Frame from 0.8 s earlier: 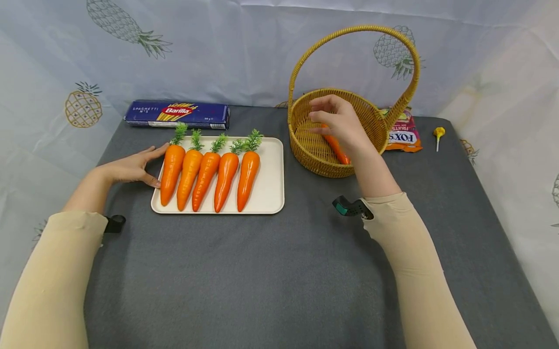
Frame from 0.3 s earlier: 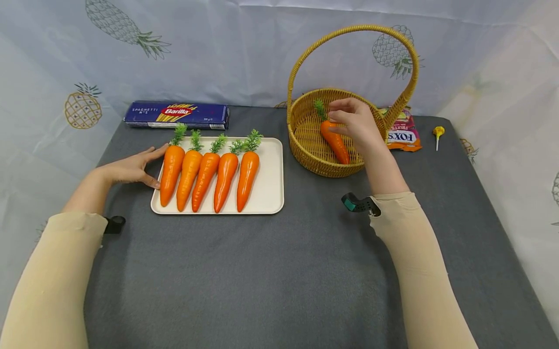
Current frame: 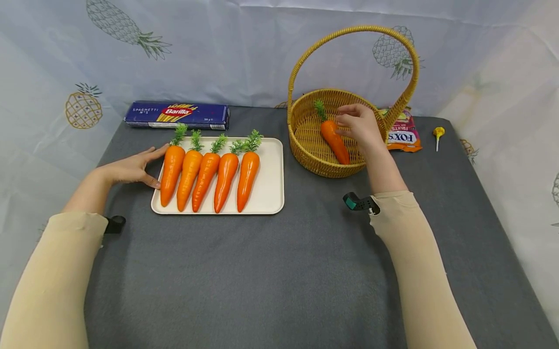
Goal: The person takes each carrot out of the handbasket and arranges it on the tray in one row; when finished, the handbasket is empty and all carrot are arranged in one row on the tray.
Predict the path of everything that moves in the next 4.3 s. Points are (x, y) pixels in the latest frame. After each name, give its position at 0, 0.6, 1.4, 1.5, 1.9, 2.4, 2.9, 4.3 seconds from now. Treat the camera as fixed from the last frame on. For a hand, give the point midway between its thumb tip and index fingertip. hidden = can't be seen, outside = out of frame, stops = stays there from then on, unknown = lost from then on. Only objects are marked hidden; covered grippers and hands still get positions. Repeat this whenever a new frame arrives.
orange carrot with green leaves: (334, 139) (334, 139) (334, 139) (334, 139) (333, 139) (333, 139) (334, 136) (326, 126)
right hand: (340, 110) (342, 117) (337, 127) (337, 128) (337, 132) (337, 133) (338, 129) (331, 113)

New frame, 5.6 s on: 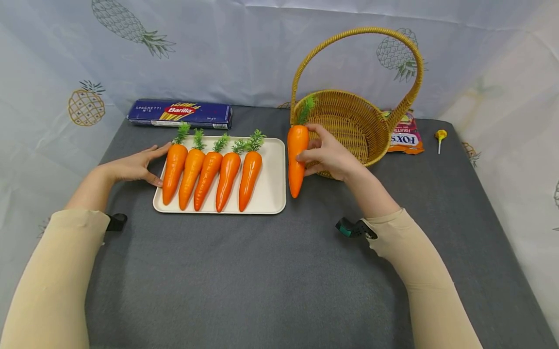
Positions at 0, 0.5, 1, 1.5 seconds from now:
orange carrot with green leaves: (297, 155) (275, 174) (271, 174) (269, 175)
right hand: (300, 140) (275, 159) (270, 163) (268, 163)

